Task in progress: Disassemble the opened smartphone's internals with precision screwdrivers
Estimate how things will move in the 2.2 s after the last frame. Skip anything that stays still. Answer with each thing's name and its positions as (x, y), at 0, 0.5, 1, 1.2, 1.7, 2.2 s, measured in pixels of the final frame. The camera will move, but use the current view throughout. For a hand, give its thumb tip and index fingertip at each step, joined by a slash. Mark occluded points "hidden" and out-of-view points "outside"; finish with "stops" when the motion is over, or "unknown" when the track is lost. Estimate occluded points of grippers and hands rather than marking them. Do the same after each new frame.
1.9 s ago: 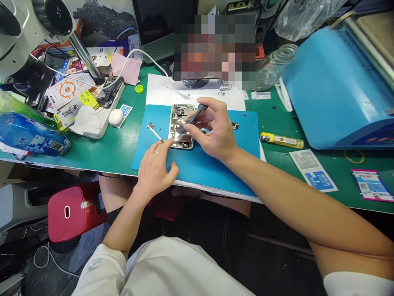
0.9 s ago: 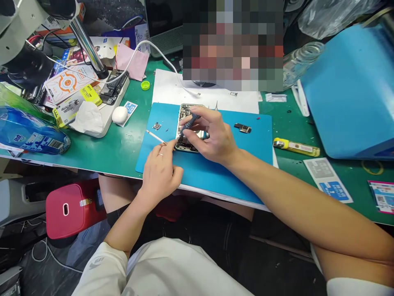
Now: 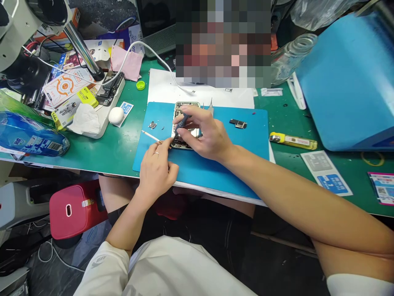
left hand: (167, 161)/(173, 139) (167, 161)/(173, 138) (169, 161)/(174, 139) (168, 161)/(174, 139) (171, 160)/(173, 139) (176, 159)/(173, 140)
right hand: (180, 132)/(179, 111) (175, 133)/(173, 118) stops

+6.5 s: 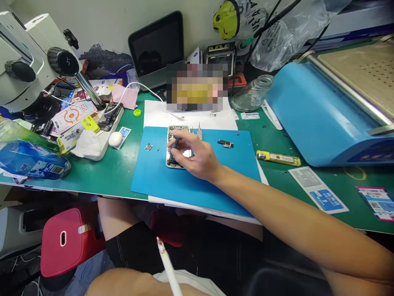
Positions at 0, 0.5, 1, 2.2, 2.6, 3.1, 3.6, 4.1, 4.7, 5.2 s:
dark gray precision screwdriver: (174, 146) (175, 145) (176, 143) (181, 139) (183, 137) (185, 136) (182, 138) (185, 137) (195, 129) (186, 142)
lit white cigarette: hidden hidden (123, 196) (143, 142) (143, 142) (142, 143) (143, 143) (144, 141) (141, 142) (118, 156)
right hand: (173, 152)/(170, 135) (172, 151)/(169, 134) (172, 150)/(169, 132) (175, 145)/(173, 127) (177, 144)/(176, 126) (179, 143)/(178, 125) (177, 145)/(176, 128) (178, 144)/(178, 127) (187, 135)/(193, 112) (186, 139)/(172, 136)

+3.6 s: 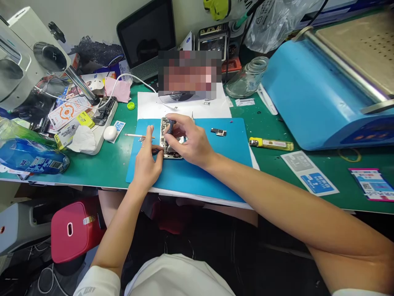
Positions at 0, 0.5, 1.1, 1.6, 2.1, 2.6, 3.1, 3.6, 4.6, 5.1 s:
dark gray precision screwdriver: (169, 128) (171, 128) (179, 119) (170, 133) (113, 157) (113, 149) stops
gray precision screwdriver with blue neck: hidden hidden hidden hidden (181, 136) (181, 136) (185, 133) (202, 131) (165, 139) (164, 143)
lit white cigarette: (135, 136) (136, 134) (133, 135) (110, 149) (88, 160) (91, 157) (95, 155) (125, 147) (139, 141) (140, 140)
left hand: (161, 152)/(152, 124) (160, 152)/(154, 124) (158, 150)/(148, 124) (142, 158)/(124, 136) (112, 163)/(100, 145) (123, 161)/(105, 142) (127, 162)/(109, 142) (155, 162)/(143, 137) (161, 160)/(155, 134) (161, 158)/(155, 133)
right hand: (167, 136)/(164, 119) (168, 135)/(166, 118) (175, 125)/(179, 102) (174, 130)/(160, 127) (122, 152)/(121, 152) (191, 131)/(184, 132) (189, 149)/(184, 147) (211, 131)/(206, 126) (171, 147)/(168, 129) (167, 151)/(162, 135)

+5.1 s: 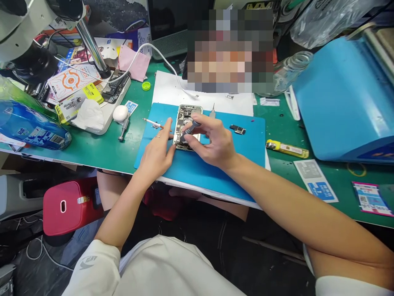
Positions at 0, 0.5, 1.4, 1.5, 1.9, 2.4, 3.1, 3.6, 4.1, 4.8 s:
gray precision screwdriver with blue neck: (190, 128) (189, 129) (186, 132) (186, 132) (187, 130) (188, 130) (188, 129) (190, 129) (194, 132) (210, 114)
right hand: (184, 138)/(189, 119) (185, 138)/(189, 117) (181, 142)/(185, 123) (181, 140)/(184, 122) (182, 137)/(184, 118) (181, 138)/(184, 120) (184, 136)/(184, 120) (182, 139)/(188, 117) (182, 141)/(195, 113) (213, 118)/(199, 119)

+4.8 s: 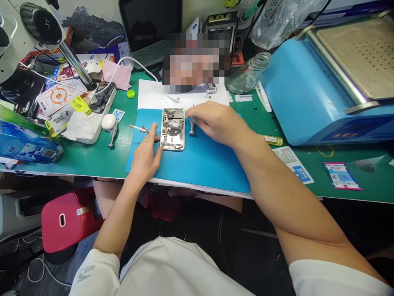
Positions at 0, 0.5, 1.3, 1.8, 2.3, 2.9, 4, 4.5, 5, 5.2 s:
silver precision screwdriver with pink neck: (192, 127) (192, 127) (192, 127) (195, 116) (204, 112) (206, 108) (161, 134) (164, 133) (164, 127) (163, 126)
right hand: (194, 120)/(182, 121) (189, 124)/(180, 126) (191, 132)/(184, 130) (195, 132)/(190, 132) (199, 116)/(192, 114) (204, 103)/(207, 96) (169, 143)/(172, 125) (168, 143)/(170, 125) (166, 141)/(165, 127) (164, 142)/(165, 130)

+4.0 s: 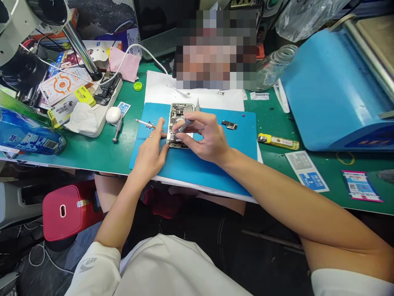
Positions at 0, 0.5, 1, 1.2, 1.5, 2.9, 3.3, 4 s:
right hand: (177, 139)/(183, 119) (176, 140)/(181, 120) (174, 137)/(175, 121) (172, 138)/(176, 124) (172, 139)/(177, 126) (173, 137)/(175, 123) stops

